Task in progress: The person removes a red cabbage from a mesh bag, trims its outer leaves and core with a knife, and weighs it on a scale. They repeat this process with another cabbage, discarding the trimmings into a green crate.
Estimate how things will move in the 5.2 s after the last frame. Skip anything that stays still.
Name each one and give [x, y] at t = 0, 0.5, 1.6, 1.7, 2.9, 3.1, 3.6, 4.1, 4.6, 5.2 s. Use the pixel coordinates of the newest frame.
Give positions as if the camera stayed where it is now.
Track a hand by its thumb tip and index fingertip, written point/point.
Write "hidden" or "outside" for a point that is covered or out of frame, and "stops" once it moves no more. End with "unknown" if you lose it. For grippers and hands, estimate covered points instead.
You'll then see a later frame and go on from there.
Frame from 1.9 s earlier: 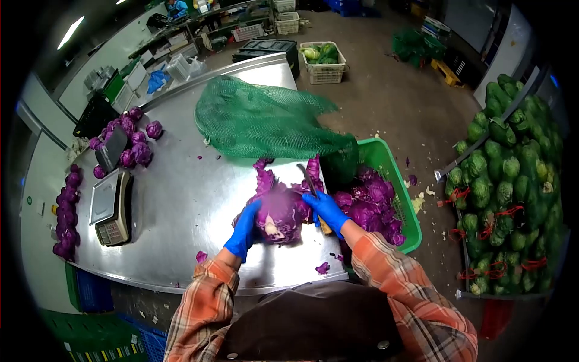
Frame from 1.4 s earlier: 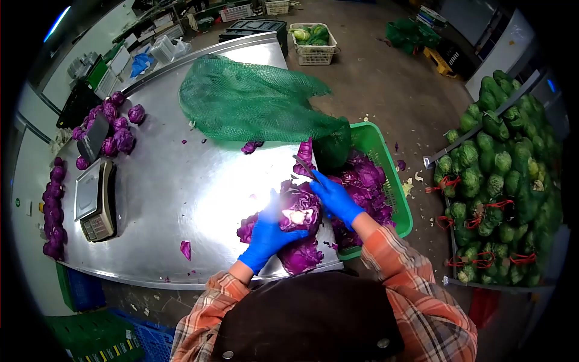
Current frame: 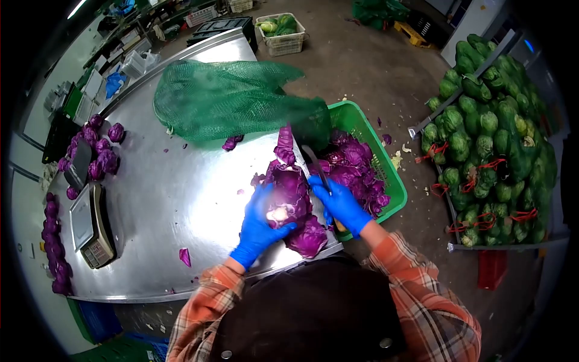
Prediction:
red cabbage with pale stem: [286, 201] [287, 209] [248, 235] [242, 241] [251, 239] [253, 232] [250, 218] [256, 215] [257, 229] [266, 227]
curved knife with yellow handle: [324, 184] [322, 195] hidden hidden hidden [271, 214] [271, 211] [271, 207] [271, 204] [280, 205]
left hand: [294, 226]/[270, 185] [308, 234]/[272, 195] [251, 242]/[231, 221] [246, 247]/[228, 226] [223, 239]/[252, 228] [238, 240]/[243, 234] [271, 226]/[240, 203] [276, 224]/[250, 204] [277, 242]/[229, 219] [288, 238]/[235, 219]
right hand: [311, 191]/[310, 181] [318, 200]/[316, 190] [268, 236]/[261, 207] [275, 229]/[271, 206] [287, 204]/[279, 185] [265, 218]/[258, 207] [274, 216]/[273, 194] [275, 202]/[273, 196] [271, 211]/[274, 198] [287, 211]/[280, 204]

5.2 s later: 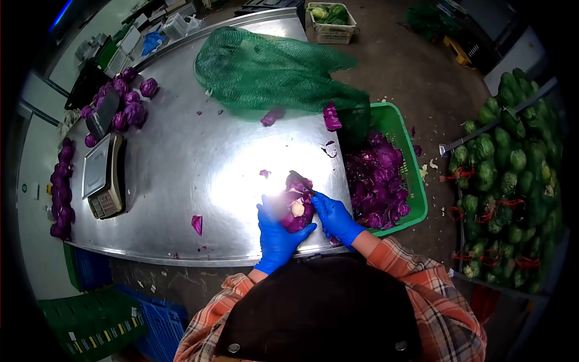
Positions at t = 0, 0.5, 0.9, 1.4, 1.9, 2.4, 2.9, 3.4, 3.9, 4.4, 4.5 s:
red cabbage with pale stem: [292, 211] [287, 215] [287, 218] [286, 214] [274, 216] [269, 216] [264, 216] [281, 222] [279, 223] [285, 224] [284, 224]
curved knife with yellow handle: [310, 192] [309, 193] [327, 185] [300, 190] [329, 174] [311, 194] [326, 180] [310, 201] [318, 195] [326, 188] [340, 171]
left hand: [312, 227]/[263, 196] [308, 230]/[261, 202] [300, 238]/[258, 201] [302, 226]/[263, 200] [280, 222]/[250, 203] [256, 216]/[243, 203] [264, 227]/[248, 200] [286, 232]/[263, 202] [278, 234]/[252, 205] [286, 232]/[261, 201] [285, 231]/[262, 201]
right hand: [317, 199]/[310, 191] [299, 211]/[301, 192] [318, 198]/[319, 190] [294, 202]/[295, 193] [315, 182]/[317, 178] [301, 209]/[295, 193] [319, 191]/[313, 173] [305, 215]/[297, 205] [301, 228]/[292, 199] [317, 207]/[312, 197] [326, 193]/[322, 180]

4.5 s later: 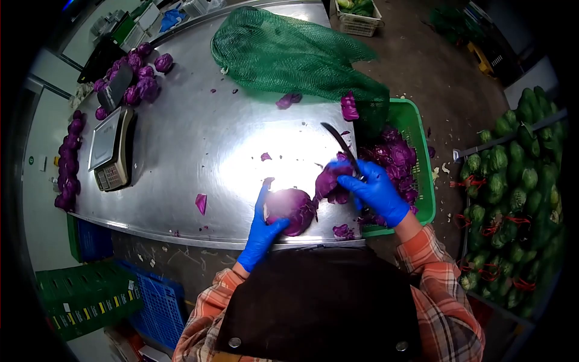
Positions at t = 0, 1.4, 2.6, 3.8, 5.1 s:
red cabbage with pale stem: [289, 212] [300, 211] [250, 234] [167, 187] [88, 156]
curved knife with yellow handle: [353, 163] [331, 186] hidden [190, 185] hidden
left hand: [289, 220]/[269, 186] [297, 205]/[289, 188] [217, 239]/[233, 205] [149, 183]/[167, 165] [127, 203]/[121, 199]
right hand: [337, 185]/[334, 171] [318, 196]/[315, 192] [259, 206]/[255, 210] [186, 176]/[185, 168] [280, 156]/[269, 166]

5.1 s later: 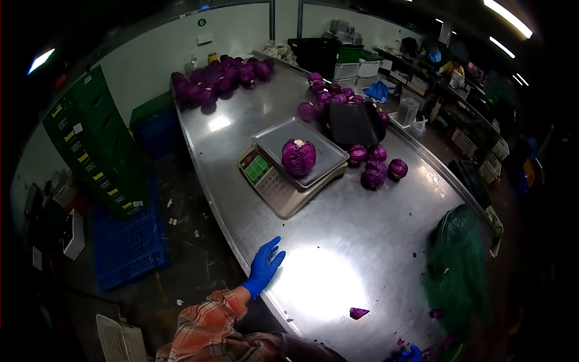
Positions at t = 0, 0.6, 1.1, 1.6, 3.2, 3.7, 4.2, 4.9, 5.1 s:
red cabbage with pale stem: [299, 157] [302, 155] [273, 135] [243, 114] hidden hidden hidden hidden hidden
curved knife with yellow handle: hidden [355, 307] [348, 311] [341, 314] hidden hidden hidden outside outside
green mesh bag: [457, 270] [457, 270] [457, 270] [457, 270] hidden hidden [439, 267] [453, 302] [443, 311]
red cabbage with grayish outer leaves: hidden hidden hidden hidden hidden hidden hidden [427, 327] [420, 352]
left hand: [285, 254]/[278, 237] [308, 156]/[297, 132] unknown
right hand: [414, 350]/[404, 350] [346, 309]/[339, 307] unknown

